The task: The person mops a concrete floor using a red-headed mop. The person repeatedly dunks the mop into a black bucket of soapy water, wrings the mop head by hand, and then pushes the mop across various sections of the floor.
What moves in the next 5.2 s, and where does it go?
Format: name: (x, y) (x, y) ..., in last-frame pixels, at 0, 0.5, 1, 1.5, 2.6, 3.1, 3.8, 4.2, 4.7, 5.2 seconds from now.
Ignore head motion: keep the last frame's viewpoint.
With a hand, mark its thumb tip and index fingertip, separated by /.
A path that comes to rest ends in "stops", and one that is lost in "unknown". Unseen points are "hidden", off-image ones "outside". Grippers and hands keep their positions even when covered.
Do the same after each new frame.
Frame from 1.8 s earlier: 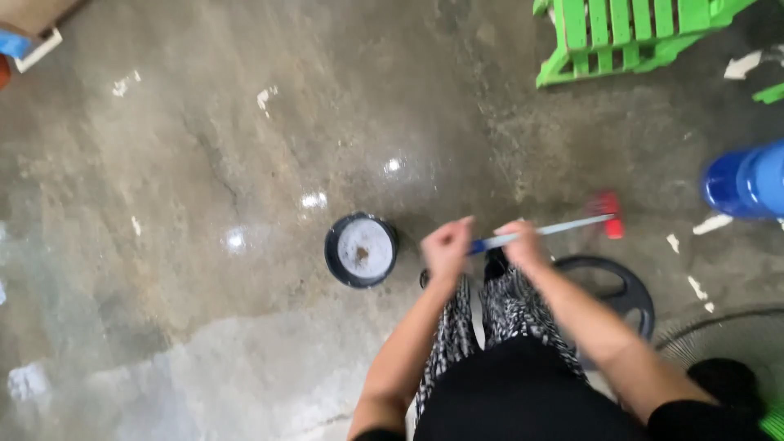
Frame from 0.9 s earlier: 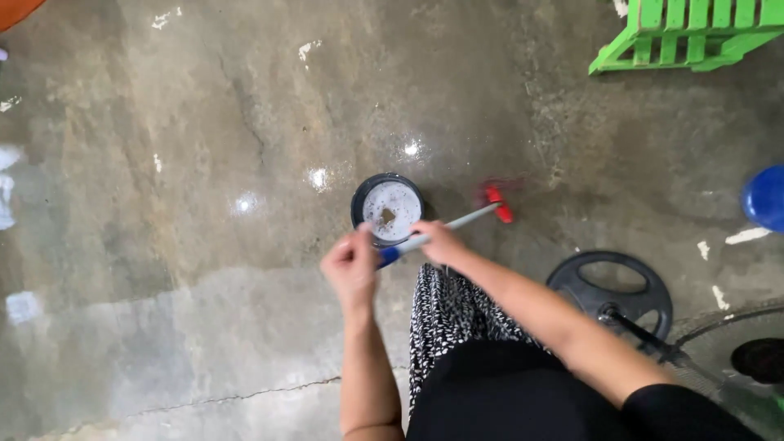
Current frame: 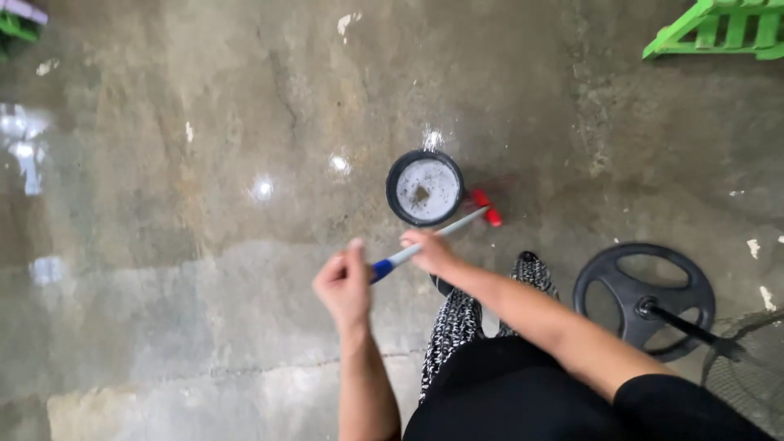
red-headed string mop: (446, 230) (535, 239) (483, 234) (452, 240) (336, 287) (462, 277) (339, 291) (415, 283) (232, 294) (284, 289)
left hand: (354, 241)/(360, 267) (457, 227)/(449, 248) (391, 228)/(395, 243) (366, 248)/(369, 274) (225, 300)/(232, 320) (396, 277)/(393, 291) (232, 315)/(241, 336) (331, 276)/(336, 292) (116, 328)/(131, 346) (189, 300)/(195, 319)
right hand: (405, 244)/(404, 240) (498, 236)/(493, 232) (451, 237)/(444, 230) (420, 244)/(415, 241) (322, 290)/(313, 289) (444, 270)/(442, 261) (342, 293)/(331, 286) (397, 274)/(391, 268) (247, 297)/(238, 293) (290, 285)/(284, 277)

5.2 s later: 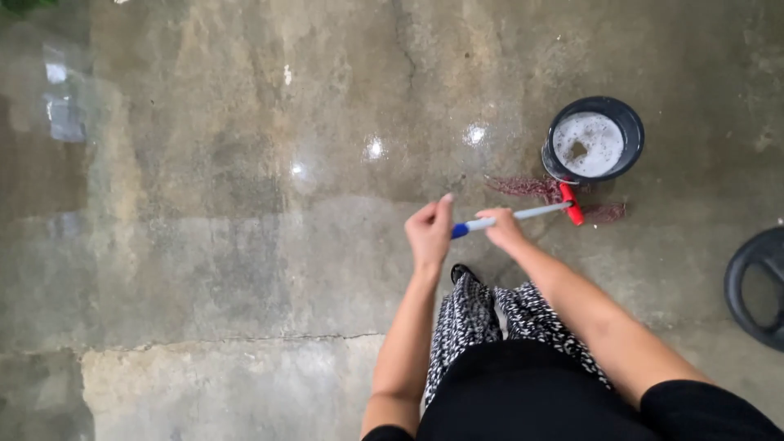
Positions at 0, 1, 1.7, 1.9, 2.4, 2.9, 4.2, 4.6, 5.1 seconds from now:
red-headed string mop: (523, 214) (500, 220) (504, 207) (446, 212) (384, 218) (450, 224) (262, 236) (315, 233) (292, 233)
left hand: (447, 204)/(446, 230) (418, 216)/(422, 237) (426, 183)/(425, 208) (360, 200)/(360, 225) (286, 209)/(290, 231) (374, 219)/(378, 229) (146, 251)/(156, 273) (221, 214)/(224, 234) (195, 235)/(202, 252)
right hand: (482, 226)/(473, 218) (462, 236)/(454, 233) (472, 214)/(465, 210) (418, 222)/(411, 218) (366, 231)/(358, 226) (419, 227)/(417, 228) (255, 252)/(266, 253) (310, 238)/(316, 238) (283, 245)/(297, 250)

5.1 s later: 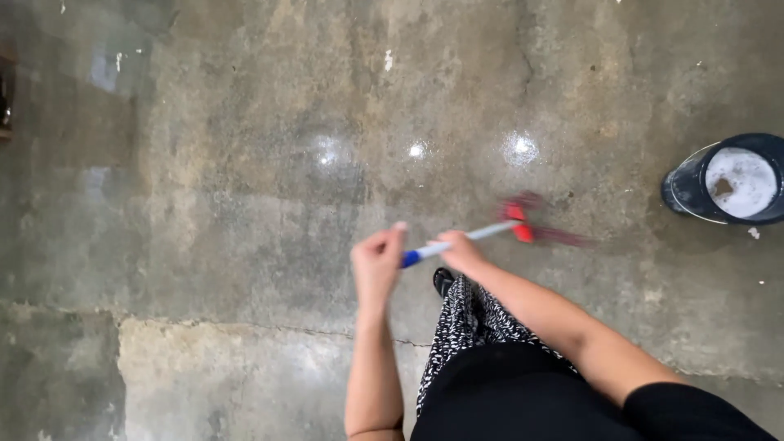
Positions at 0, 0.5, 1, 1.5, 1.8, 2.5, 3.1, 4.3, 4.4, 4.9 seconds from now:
red-headed string mop: (472, 236) (512, 227) (381, 211) (399, 219) (459, 235) (356, 216) (385, 221) (291, 204) (253, 190) (293, 198)
left hand: (398, 228)/(399, 249) (438, 221)/(441, 223) (301, 200)/(303, 224) (330, 192)/(326, 211) (394, 224)/(391, 242) (274, 203)/(277, 224) (321, 198)/(320, 215) (209, 178)/(212, 195) (171, 165)/(173, 185) (214, 155)/(215, 171)
right hand: (429, 244)/(442, 251) (476, 230)/(479, 232) (362, 223)/(357, 220) (387, 224)/(382, 219) (439, 235)/(434, 230) (350, 226)/(346, 226) (367, 219)/(362, 215) (288, 211)/(283, 205) (257, 204)/(253, 197) (291, 198)/(285, 193)

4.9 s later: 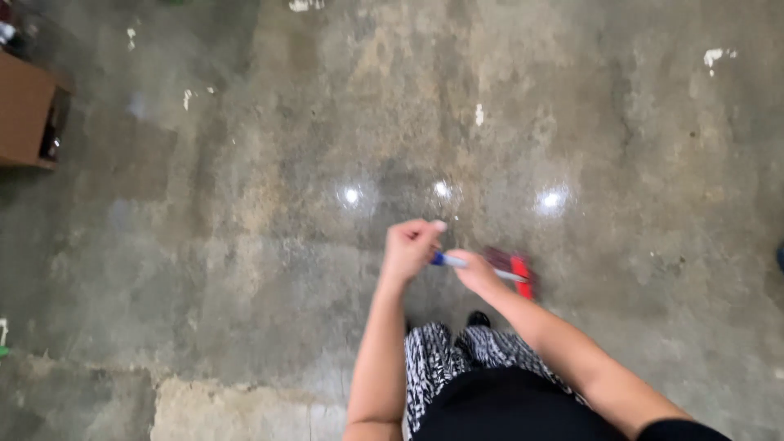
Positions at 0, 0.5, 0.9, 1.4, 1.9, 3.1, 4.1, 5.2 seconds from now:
red-headed string mop: (494, 271) (463, 265) (326, 241) (465, 282) (317, 248) (219, 242) (200, 236) (143, 239)
left hand: (439, 226)/(434, 243) (397, 234)/(394, 250) (236, 217)/(234, 238) (405, 258)/(400, 272) (250, 224)/(242, 247) (133, 230)/(127, 250) (128, 234)/(124, 250) (22, 226)/(19, 244)
right hand: (456, 263)/(446, 257) (434, 265)/(425, 259) (306, 250)/(301, 248) (438, 276)/(435, 272) (303, 254)/(299, 252) (214, 254)/(215, 253) (204, 250)/(201, 248) (146, 254)/(144, 247)

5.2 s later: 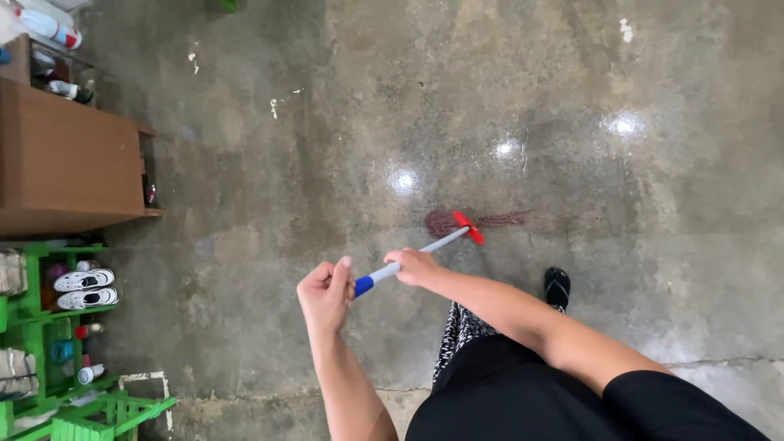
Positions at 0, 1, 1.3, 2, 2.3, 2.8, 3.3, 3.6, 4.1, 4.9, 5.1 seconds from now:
red-headed string mop: (426, 250) (410, 249) (495, 230) (379, 250) (467, 236) (385, 242) (372, 251) (454, 244) (291, 273) (299, 271) (224, 283)
left hand: (345, 259)/(347, 282) (331, 252)/(334, 273) (432, 222)/(431, 240) (341, 239)/(349, 264) (372, 227)/(382, 239) (289, 247)/(300, 259) (262, 257)/(275, 268) (384, 248)/(391, 261) (241, 281)/(251, 298) (194, 280)/(205, 296) (113, 302)/(125, 318)
right hand: (397, 270)/(388, 263) (385, 269)/(376, 260) (469, 242)/(459, 232) (380, 256)/(374, 251) (435, 244)/(429, 233) (376, 249)/(373, 246) (361, 259)/(367, 258) (438, 248)/(451, 227) (304, 279)/(308, 277) (311, 271)/(310, 269) (240, 288)/(243, 287)

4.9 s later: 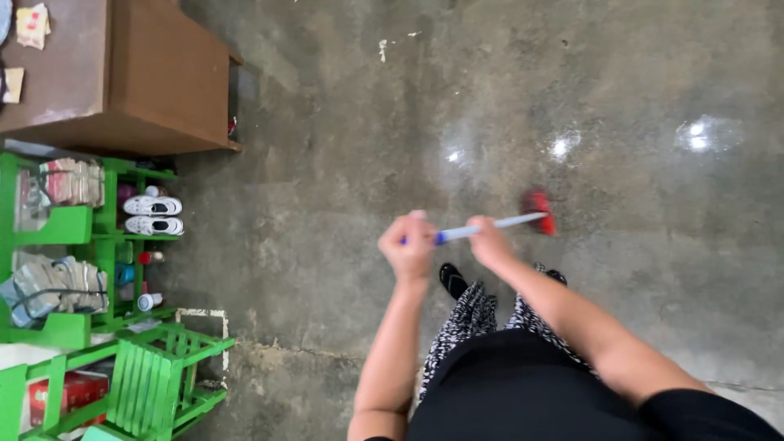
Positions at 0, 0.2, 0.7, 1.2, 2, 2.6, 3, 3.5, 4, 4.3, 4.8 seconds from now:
red-headed string mop: (497, 224) (404, 225) (540, 229) (379, 220) (440, 207) (453, 206) (308, 219) (424, 228) (276, 222) (362, 230) (319, 222)
left hand: (416, 213)/(425, 233) (319, 224)/(330, 246) (462, 225)/(462, 240) (286, 213)/(297, 232) (362, 195)/(373, 217) (403, 200)/(404, 203) (205, 230)/(224, 241) (369, 239)/(374, 247) (196, 222)/(209, 235) (290, 217)/(295, 221) (235, 221)/(248, 228)
right hand: (470, 230)/(469, 227) (387, 238)/(390, 236) (510, 231)/(515, 217) (371, 234)/(376, 230) (428, 219)/(430, 215) (438, 209)/(442, 203) (305, 232)/(311, 231) (404, 229)/(411, 217) (276, 229)/(275, 223) (354, 238)/(350, 220) (311, 232)/(307, 223)

